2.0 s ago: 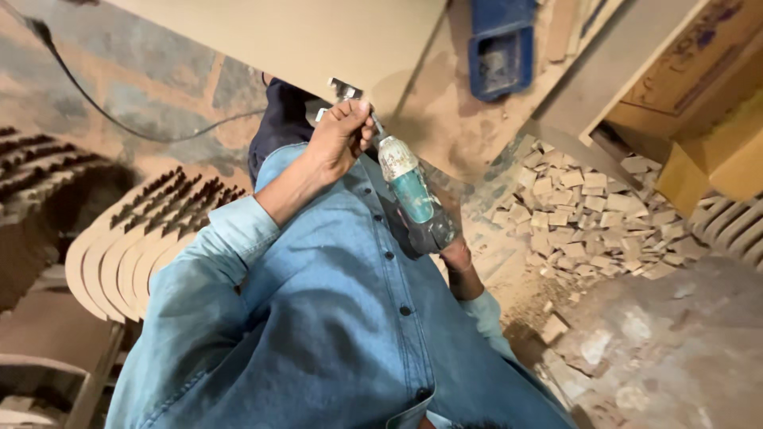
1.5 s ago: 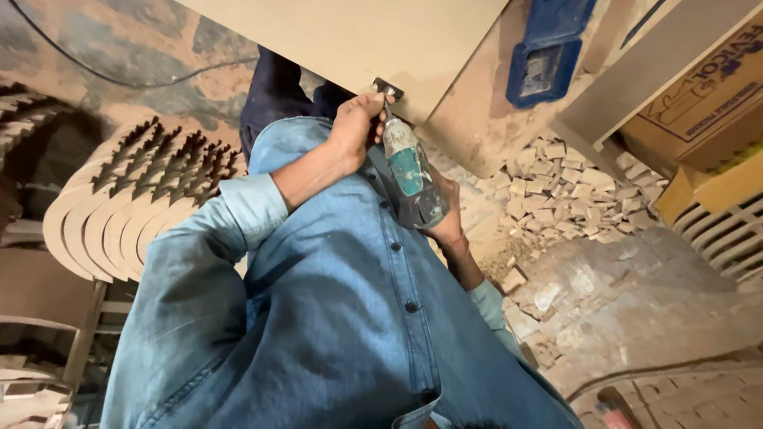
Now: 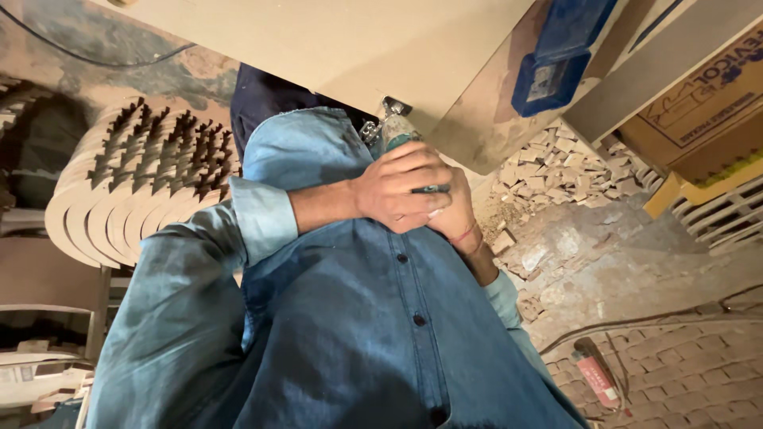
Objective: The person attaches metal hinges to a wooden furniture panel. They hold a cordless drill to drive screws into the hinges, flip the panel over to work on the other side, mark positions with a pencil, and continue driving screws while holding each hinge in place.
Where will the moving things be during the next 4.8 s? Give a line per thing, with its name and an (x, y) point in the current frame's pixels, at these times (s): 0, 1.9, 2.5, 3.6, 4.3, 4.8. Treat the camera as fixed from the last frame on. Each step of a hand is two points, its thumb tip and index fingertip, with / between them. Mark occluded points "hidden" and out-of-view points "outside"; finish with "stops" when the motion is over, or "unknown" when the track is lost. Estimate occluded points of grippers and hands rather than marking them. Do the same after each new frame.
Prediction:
teal and black power drill: (405, 148) (461, 213) (369, 202) (255, 145) (261, 141) (263, 136)
metal cabinet hinge: hidden (120, 12) (120, 12) outside outside outside
right hand: (400, 194)/(405, 174) (446, 227)/(451, 220) (351, 212)/(356, 209) (244, 176)/(255, 138) (253, 178)/(263, 139) (257, 175)/(270, 131)

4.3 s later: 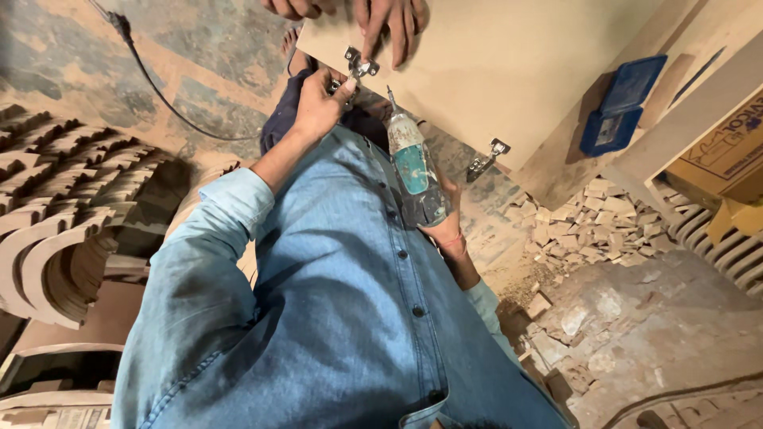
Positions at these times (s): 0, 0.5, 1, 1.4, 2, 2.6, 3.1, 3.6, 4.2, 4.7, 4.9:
teal and black power drill: (414, 169) (412, 167) (408, 159) (408, 153) (410, 153) (409, 149) (413, 149) stops
right hand: (404, 198)/(415, 168) (402, 198)/(417, 163) (398, 190)/(417, 152) (403, 189)/(426, 148) (405, 187)/(427, 145) (403, 181)/(423, 141) (407, 183)/(426, 143) (410, 186)/(433, 145) (415, 185)/(436, 146) (417, 185)/(442, 149) (418, 185)/(443, 149)

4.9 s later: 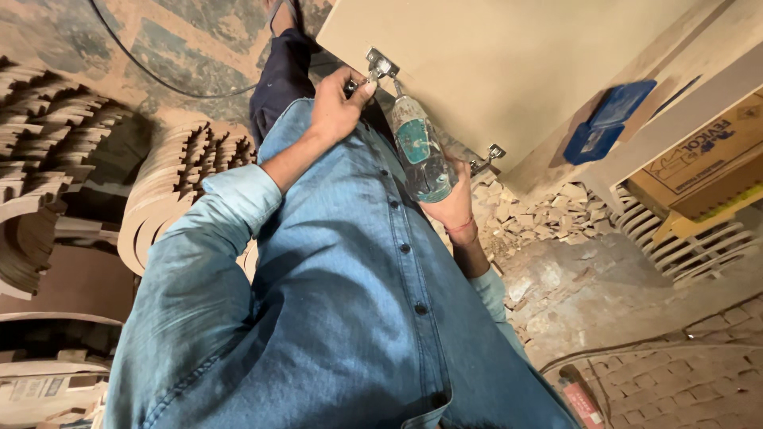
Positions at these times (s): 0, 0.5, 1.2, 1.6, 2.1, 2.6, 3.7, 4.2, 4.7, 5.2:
teal and black power drill: (417, 145) (413, 139) (416, 137) (418, 140) (414, 141) (414, 138) (411, 128) (407, 132) (399, 131) (402, 124)
metal cabinet hinge: (376, 72) (375, 73) (374, 75) (371, 76) (370, 77) (370, 78) (371, 74) (365, 73) stops
left hand: (373, 86)/(364, 89) (371, 85)/(363, 89) (370, 88)/(362, 91) (367, 90)/(359, 91) (365, 91)/(358, 91) (367, 91)/(359, 91) (368, 87)/(360, 88) (363, 84)/(358, 91) stops
right hand: (414, 183)/(441, 152) (405, 173)/(423, 144) (410, 177)/(435, 137) (411, 176)/(424, 144) (411, 184)/(425, 140) (409, 176)/(425, 142) (406, 158)/(412, 135) (401, 172)/(428, 128) (393, 165)/(414, 123) (392, 147)/(416, 91)

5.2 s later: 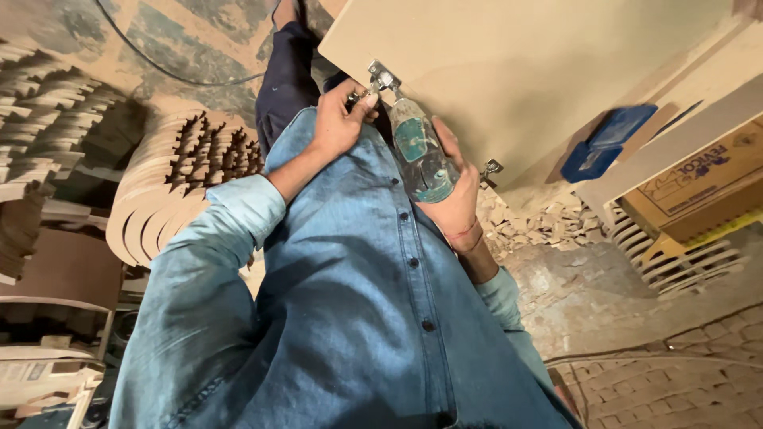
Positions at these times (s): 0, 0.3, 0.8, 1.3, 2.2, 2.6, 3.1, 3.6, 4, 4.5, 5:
right hand: (405, 169)/(435, 117) (403, 172)/(429, 109) (403, 168)/(428, 108) (402, 170)/(430, 110) (414, 172)/(434, 120) (420, 190)/(444, 153) (421, 195)/(441, 155) (423, 199)/(450, 153) (415, 189)/(437, 155) (410, 177)/(433, 118) (412, 181)/(434, 115)

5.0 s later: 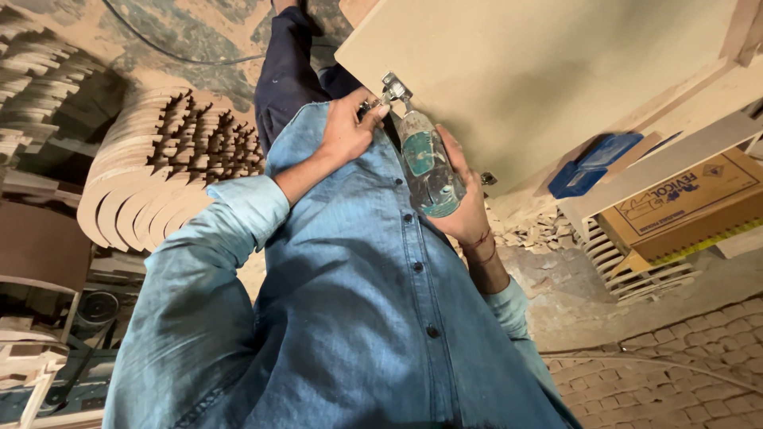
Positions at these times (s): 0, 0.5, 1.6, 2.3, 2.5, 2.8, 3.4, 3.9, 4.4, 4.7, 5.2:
teal and black power drill: (427, 162) (431, 165) (443, 162) (447, 158) (448, 157) (449, 158) (445, 158) (444, 157) (444, 155) (446, 155) (479, 209)
metal cabinet hinge: (389, 95) (387, 95) (390, 94) (391, 92) (393, 91) (394, 92) (395, 91) (397, 90) (396, 89) (396, 86) (375, 80)
left hand: (385, 106)/(383, 103) (385, 107)/(383, 105) (386, 106)/(382, 109) (387, 105)/(381, 108) (388, 105)/(382, 108) (388, 106)/(384, 107) (390, 105)/(384, 107) (392, 105)/(384, 106) (391, 104)/(383, 103) (393, 102)/(385, 100) (358, 76)/(342, 55)
right hand: (412, 189)/(440, 125) (414, 190)/(441, 129) (425, 187)/(462, 127) (429, 185)/(435, 173) (431, 189)/(440, 174) (433, 188)/(441, 176) (431, 188)/(441, 167) (432, 187)/(442, 164) (428, 182)/(438, 161) (436, 188)/(446, 162) (455, 228)/(460, 222)

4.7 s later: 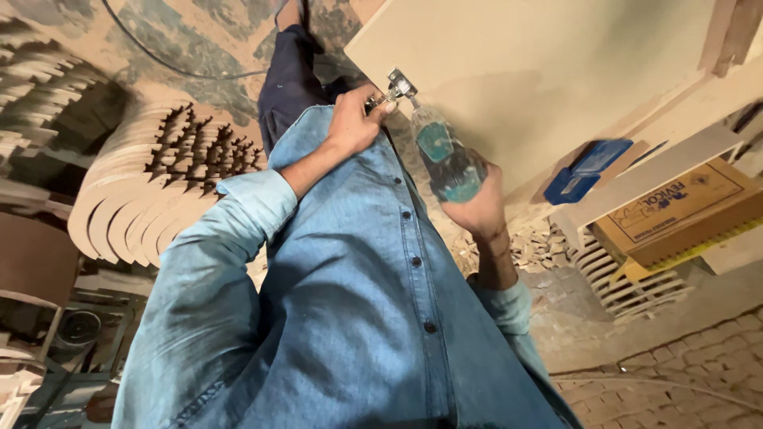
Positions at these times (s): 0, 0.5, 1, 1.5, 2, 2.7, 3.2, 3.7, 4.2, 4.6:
teal and black power drill: (444, 153) (475, 209) (451, 256) (436, 259) (435, 252) (429, 235) (411, 221) (410, 217) (418, 209) (419, 200)
metal cabinet hinge: (393, 91) (373, 84) (389, 91) stops
left hand: (391, 104)/(383, 103) (358, 77)/(342, 58) (555, 184)/(564, 181) (534, 186)/(539, 182) (549, 183)/(546, 176) (422, 156)/(418, 160) (398, 132)/(406, 145) (365, 91)/(347, 69) (380, 96)/(370, 94) (381, 98)/(373, 101)
right hand: (433, 185)/(443, 160) (452, 228)/(457, 221) (435, 266)/(445, 258) (424, 270)/(429, 263) (417, 260)/(429, 256) (407, 243)/(415, 238) (389, 229)/(394, 227) (391, 222)/(396, 226) (391, 223)/(395, 224) (395, 212)/(397, 212)

